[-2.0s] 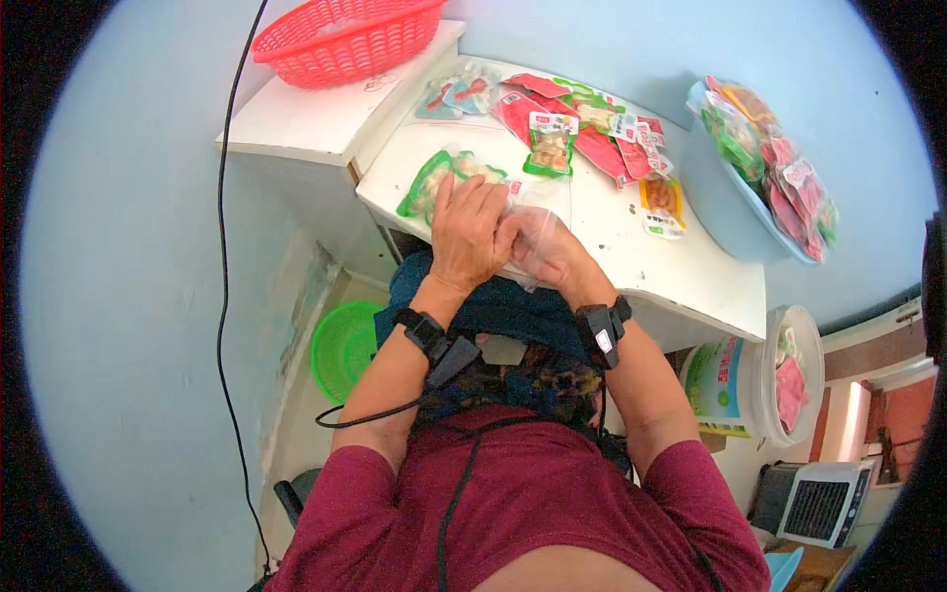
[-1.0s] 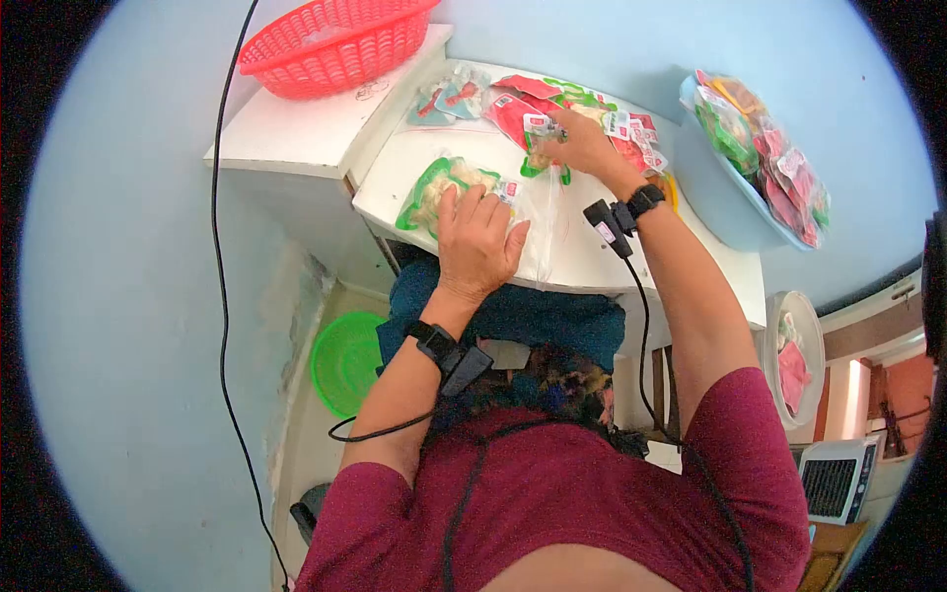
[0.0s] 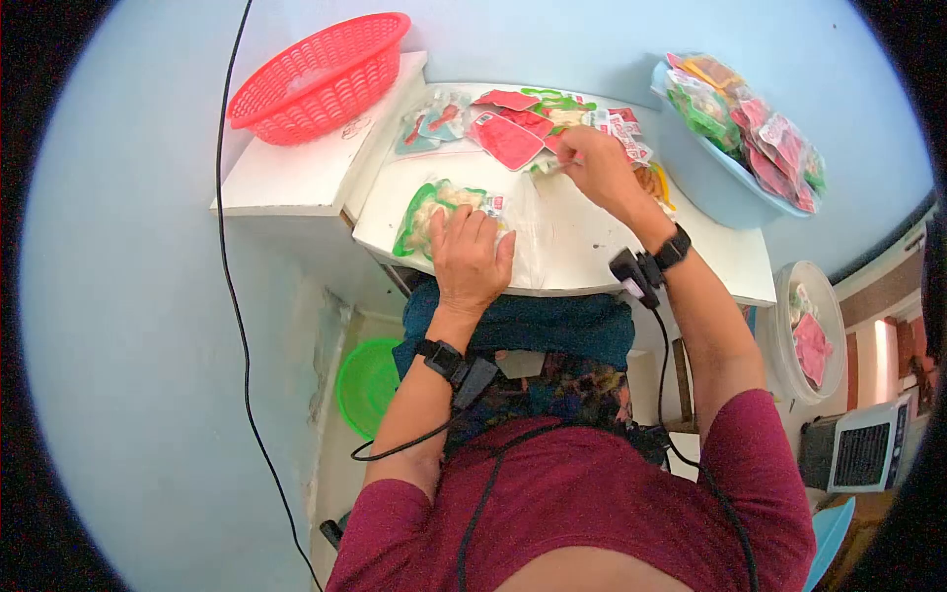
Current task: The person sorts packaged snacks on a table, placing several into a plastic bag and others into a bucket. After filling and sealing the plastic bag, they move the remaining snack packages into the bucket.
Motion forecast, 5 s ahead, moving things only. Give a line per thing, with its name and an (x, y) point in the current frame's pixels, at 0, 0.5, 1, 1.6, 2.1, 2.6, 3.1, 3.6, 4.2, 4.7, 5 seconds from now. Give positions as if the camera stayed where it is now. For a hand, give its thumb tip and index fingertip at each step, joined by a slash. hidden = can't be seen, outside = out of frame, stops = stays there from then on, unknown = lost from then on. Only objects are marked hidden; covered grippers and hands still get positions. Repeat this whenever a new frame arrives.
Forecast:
clear zip bag of green snack packets: (468, 226) (477, 228) (488, 225) (489, 223) (491, 225) (487, 222) (488, 222) (484, 222) (486, 228) (502, 239) (503, 243)
green-edged snack packet: (552, 163) (604, 220) (604, 218) (634, 229) (590, 260) (564, 250) (516, 214) (499, 206) stops
left hand: (508, 236)/(495, 224) (506, 228)/(495, 217) (514, 225)/(499, 214) (546, 239)/(534, 210) (542, 228)/(540, 231) (547, 229)/(550, 219) (550, 236)/(552, 224) (550, 243)/(553, 232) (554, 261)/(557, 237) (503, 318)/(506, 296) (497, 329)/(512, 298)
right hand: (565, 166)/(569, 163) (644, 246)/(636, 242) (611, 240)/(634, 217) (634, 242)/(650, 228) (608, 259)/(608, 240) (580, 249)/(568, 237) (543, 228)/(529, 218) (533, 221)/(516, 217) (534, 222)/(518, 226) (604, 224)/(600, 207) (585, 231)/(575, 200)

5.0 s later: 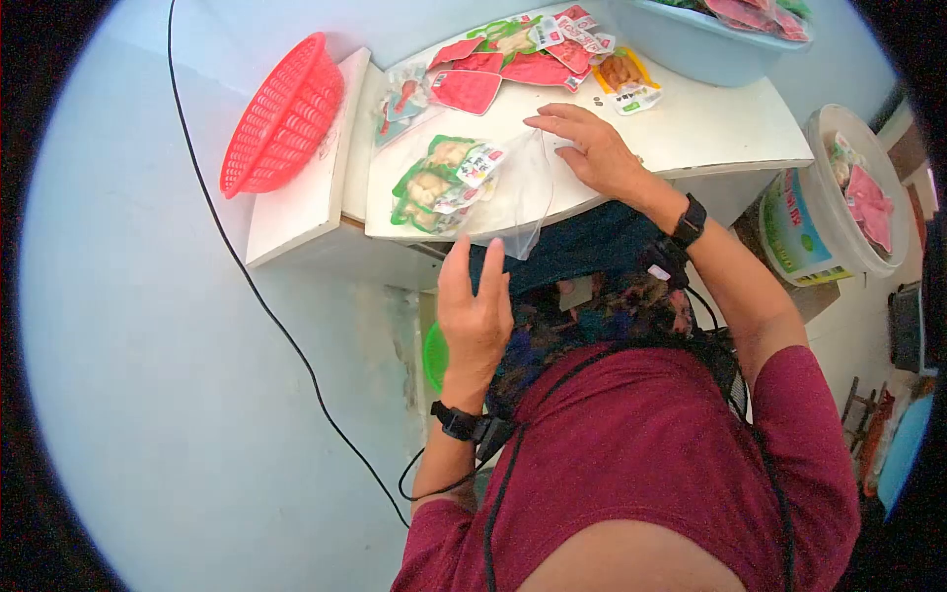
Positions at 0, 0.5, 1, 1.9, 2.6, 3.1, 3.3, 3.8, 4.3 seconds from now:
clear zip bag of green snack packets: (471, 192) (471, 187) (462, 186) (521, 118) (517, 122) (511, 135) (517, 138) (528, 154) (557, 148)
left hand: (499, 275)/(495, 242) (519, 243)/(520, 227) (458, 257)/(458, 251) (404, 131)/(400, 125) (406, 127)/(398, 121) (408, 147)/(405, 142) (410, 150)/(408, 145) (430, 161)/(422, 159) (530, 101)/(507, 97)
right hand: (561, 146)/(531, 121) (549, 154)/(541, 141) (547, 145)/(544, 138) (567, 8)/(566, 26) (586, 19)/(579, 29) (585, 29)/(577, 37) (593, 35)/(585, 42) (597, 43)/(588, 53) (600, 48)/(595, 58)

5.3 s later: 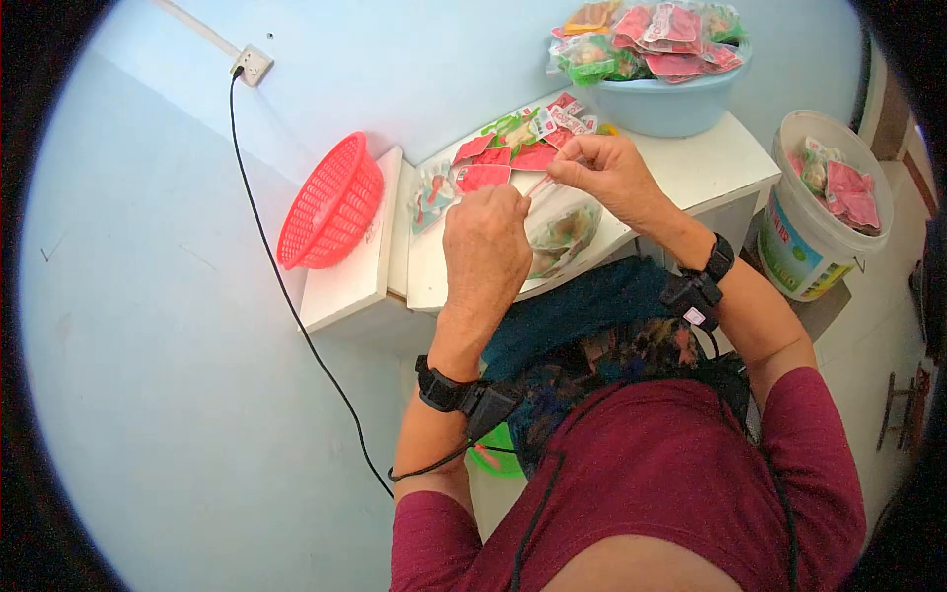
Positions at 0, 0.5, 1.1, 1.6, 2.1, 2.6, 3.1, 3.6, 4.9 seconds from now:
clear zip bag of green snack packets: (558, 229) (560, 230) (547, 233) (553, 233) (544, 230) (553, 224) (556, 218) (539, 220) (544, 233)
left hand: (520, 201)/(513, 210) (529, 210)/(518, 216) (519, 219)/(512, 221) (526, 224)/(520, 226) (487, 235)/(479, 237) (513, 214)/(503, 211) (518, 204)/(511, 205) (501, 184)/(497, 194) (513, 255)/(521, 242)
right hand: (549, 171)/(553, 175) (544, 195)/(545, 198) (556, 175)/(556, 180) (558, 193)/(557, 200) (563, 166)/(561, 172) (552, 173)/(551, 180) (569, 223)/(551, 188) (576, 243)/(568, 225) (559, 228)/(555, 212)

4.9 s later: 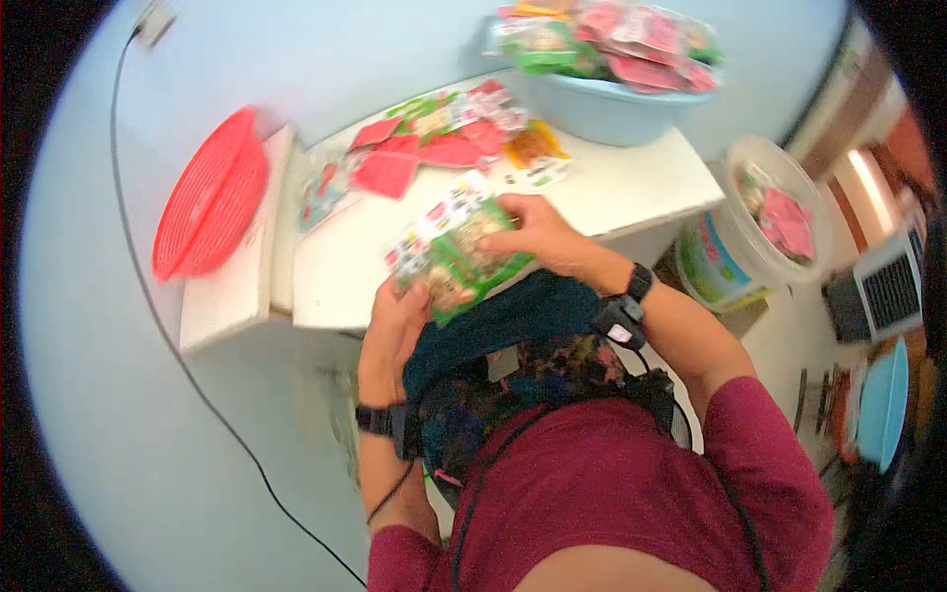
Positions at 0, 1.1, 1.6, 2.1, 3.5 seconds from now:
clear zip bag of green snack packets: (459, 249) (775, 192) (754, 201) hidden hidden
left hand: (420, 276)/(428, 254) (463, 356)/(474, 346) (458, 376)/(466, 365) (465, 375)/(472, 364) (408, 318)/(409, 303)
right hand: (480, 246)/(473, 223) (804, 191)/(793, 184) (776, 213)/(782, 213) (717, 194)/(725, 199) (532, 202)/(529, 173)

